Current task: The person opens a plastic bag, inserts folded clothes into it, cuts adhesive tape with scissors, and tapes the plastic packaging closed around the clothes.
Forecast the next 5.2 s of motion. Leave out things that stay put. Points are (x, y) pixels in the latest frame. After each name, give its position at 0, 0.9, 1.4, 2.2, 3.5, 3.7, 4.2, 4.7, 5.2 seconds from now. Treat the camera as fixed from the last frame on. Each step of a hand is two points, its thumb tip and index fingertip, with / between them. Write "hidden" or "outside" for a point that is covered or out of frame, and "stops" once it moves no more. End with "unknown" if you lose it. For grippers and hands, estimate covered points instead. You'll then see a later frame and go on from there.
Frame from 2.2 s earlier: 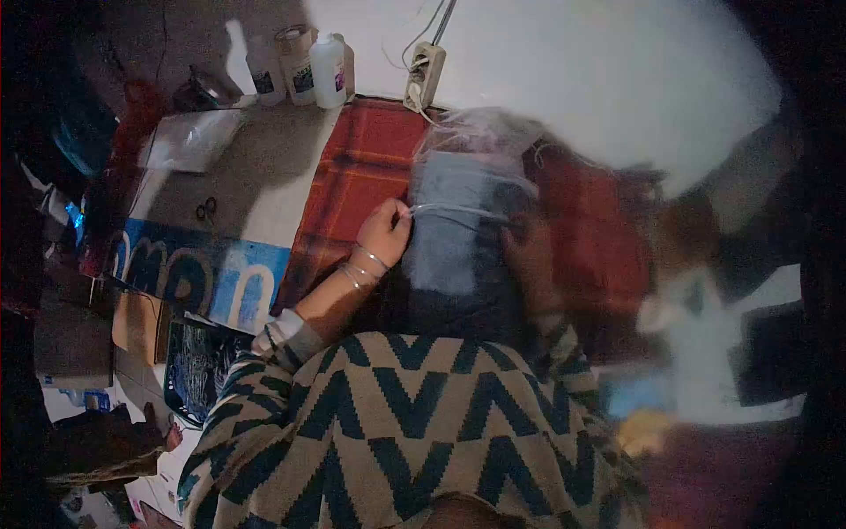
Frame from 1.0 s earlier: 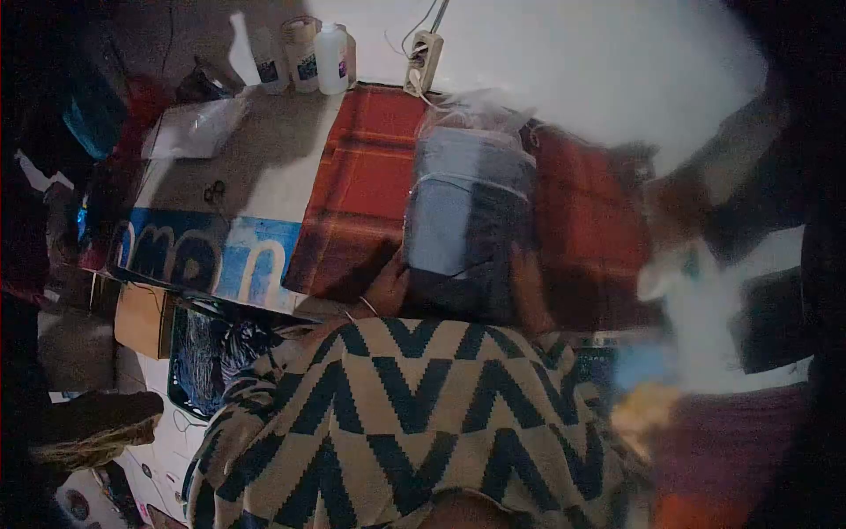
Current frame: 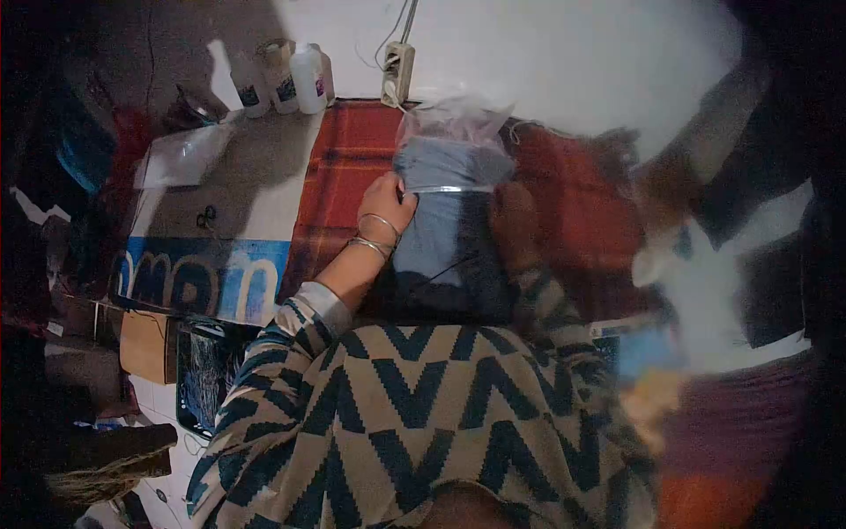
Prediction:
clear plastic bag: (455, 148) (448, 181) (446, 182) (440, 201) (433, 205) (433, 203) (424, 193) stops
stack of folded gray clothes: (449, 227) (448, 218) (447, 221) (440, 215) (431, 185) (430, 183) (421, 172) stops
roll of clear packing tape: (276, 53) (276, 53) (276, 53) (276, 53) (276, 53) (276, 53) (276, 53) (274, 51) (243, 70)
left hand: (411, 194)/(399, 185) (387, 269)/(384, 246) (383, 261)/(387, 241) (370, 267)/(361, 265) (358, 324)/(361, 317) (347, 324)/(354, 319) (261, 184)/(261, 183) (272, 64)/(266, 59) (233, 87)/(221, 80)
right hand: (494, 199)/(499, 194) (509, 264)/(513, 243) (510, 232)/(502, 229) (476, 236)/(471, 229) (431, 263)/(427, 252) (426, 272)/(423, 265) (545, 233)/(532, 236) (522, 201)/(520, 204) (620, 254)/(626, 250)

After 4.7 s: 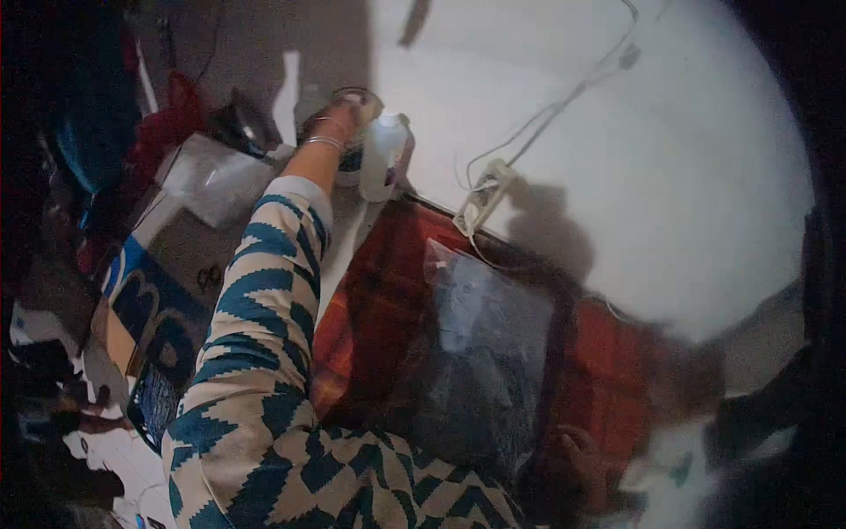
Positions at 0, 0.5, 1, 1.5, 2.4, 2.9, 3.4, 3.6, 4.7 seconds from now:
roll of clear packing tape: (357, 103) (309, 139) (301, 487) outside outside outside outside outside outside
white spray bottle with green trigger: (648, 476) (648, 476) (647, 455) (615, 428) (641, 465) stops
left hand: (348, 121)/(344, 109) (284, 161)/(271, 137) (276, 500)/(260, 483) outside outside outside outside outside outside/(625, 512)
right hand: (562, 437)/(557, 431) (619, 479)/(626, 473) (633, 456)/(641, 457) (610, 451)/(628, 433) outside/(648, 520) outside outside outside outside

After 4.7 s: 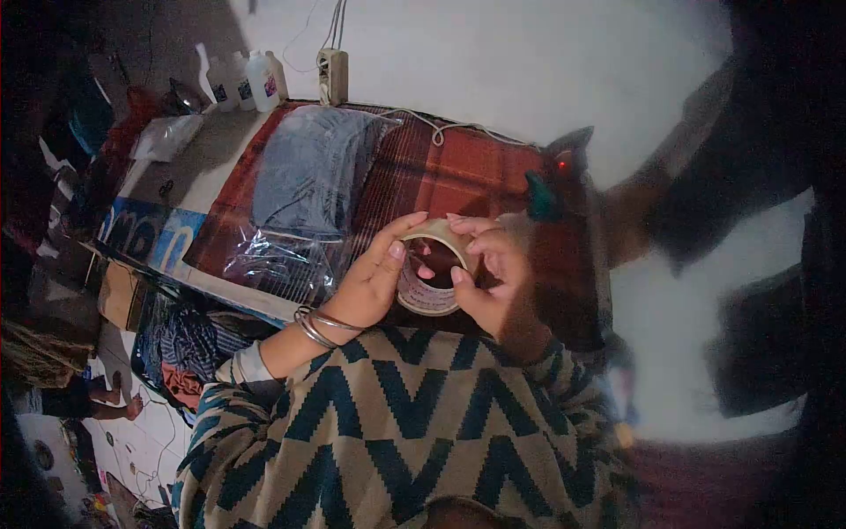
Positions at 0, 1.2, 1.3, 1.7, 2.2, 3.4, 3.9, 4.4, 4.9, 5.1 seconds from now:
roll of clear packing tape: (435, 267) (426, 276) (424, 281) (424, 288) (423, 290) (420, 306) (425, 307) (445, 310) (440, 316) (440, 316)
left hand: (402, 243)/(422, 217) (397, 245)/(422, 228) (397, 246)/(424, 236) (409, 254)/(430, 258) (407, 254)/(425, 263) (408, 262)/(429, 282) (412, 264)/(433, 282) (435, 283)/(440, 259) (439, 297)/(438, 288) (437, 296)/(436, 286)
right hand: (453, 275)/(466, 246) (457, 279)/(467, 259) (470, 265)/(468, 240) (478, 288)/(466, 264) (474, 291)/(470, 277) (456, 294)/(458, 281) (454, 294)/(456, 287) (451, 275)/(452, 265) (449, 300)/(447, 283) (449, 297)/(452, 291)

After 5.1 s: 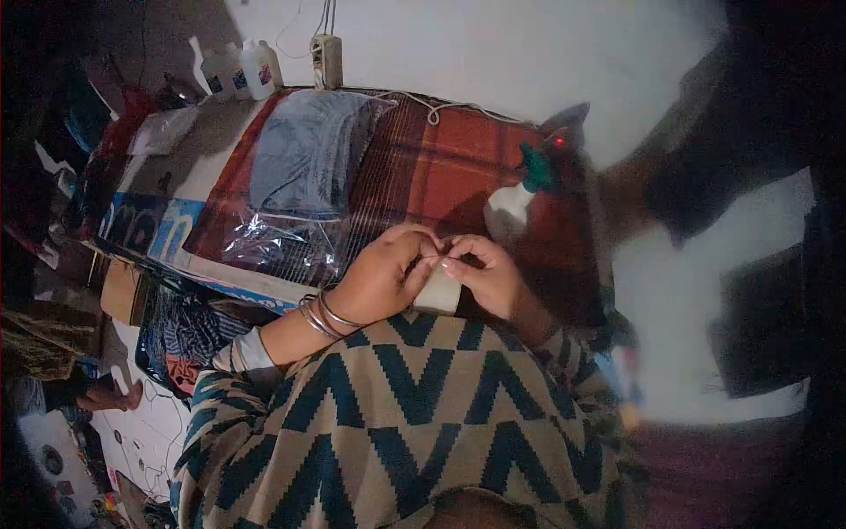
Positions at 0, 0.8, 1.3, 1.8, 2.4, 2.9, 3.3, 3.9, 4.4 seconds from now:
roll of clear packing tape: (436, 286) (430, 266) (398, 264) (237, 212) (197, 212) (185, 211) (191, 214) (142, 222) (162, 275)
black-handled scissors: (163, 184) (163, 184) (163, 184) (163, 184) (163, 184) (163, 184) (163, 184) (163, 184) (181, 185)
left hand: (433, 264)/(431, 253) (431, 252)/(421, 222) (386, 235)/(407, 236) (197, 180)/(232, 176) (115, 181)/(148, 165) (102, 195)/(143, 170) (101, 196)/(144, 169) (98, 221)/(142, 193) (124, 297)/(153, 268)
right hand: (445, 266)/(448, 261) (448, 249)/(452, 243) (405, 231)/(409, 221) (237, 247)/(246, 222) (188, 215)/(204, 211) (177, 214)/(194, 211) (182, 215)/(199, 212) (188, 207)/(196, 206) (190, 184)/(188, 183)

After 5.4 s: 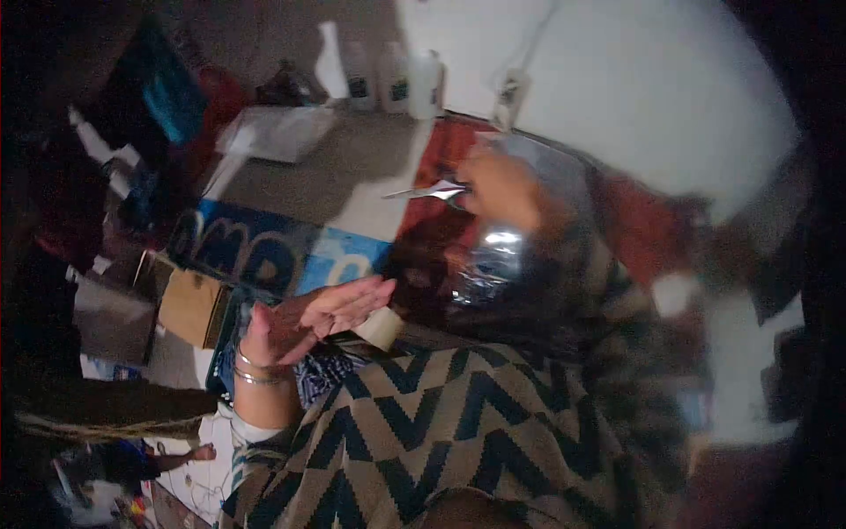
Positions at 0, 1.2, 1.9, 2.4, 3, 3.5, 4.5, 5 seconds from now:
roll of clear packing tape: (378, 328) hidden hidden hidden hidden hidden (765, 426) (759, 435)
black-handled scissors: (443, 190) hidden hidden hidden hidden hidden (746, 416) (731, 405)
strip of clear tape: hidden hidden hidden hidden hidden hidden (795, 328) (786, 345)
strip of clear tape: hidden hidden hidden hidden hidden hidden (793, 352) (783, 370)

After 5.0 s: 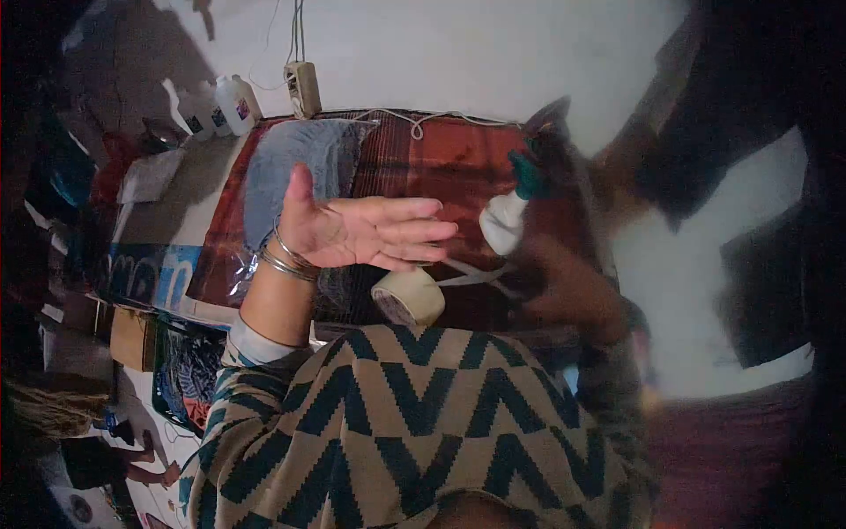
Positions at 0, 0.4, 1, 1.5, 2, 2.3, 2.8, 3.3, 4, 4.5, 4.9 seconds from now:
roll of clear packing tape: (408, 298) (408, 298) (400, 279) (452, 289) (485, 308) (465, 295) (465, 301) (465, 307) (497, 319) (491, 322) (486, 324)
black-handled scissors: (486, 276) (457, 276) (505, 268) (470, 276) stops
strip of clear tape: (410, 208) (430, 219) (391, 171) (428, 172) (470, 242) (429, 215) (429, 219) (429, 223) (494, 252) (476, 247) (469, 252)
strip of clear tape: (431, 230) (447, 244) (420, 192) (451, 193) (489, 244) (451, 218) (451, 225) (451, 233) (544, 291) (599, 346) (593, 345)
strip of clear tape: hidden hidden (421, 216) (460, 225) (485, 265) (620, 316) (604, 339) (609, 331) hidden hidden hidden
left hand: (280, 158)/(436, 205) (273, 162)/(454, 220) (264, 150)/(419, 163) (321, 167)/(444, 163) (425, 250)/(476, 220) (368, 214)/(444, 199) unknown
right hand: (519, 316)/(518, 255) (498, 307)/(503, 256) (523, 300)/(527, 261) (481, 260)/(475, 243) (477, 276)/(480, 271) (617, 321)/(611, 313) (601, 351)/(611, 341) (603, 334)/(619, 332) (555, 295)/(553, 293) (604, 349)/(603, 351) (604, 345)/(594, 351)

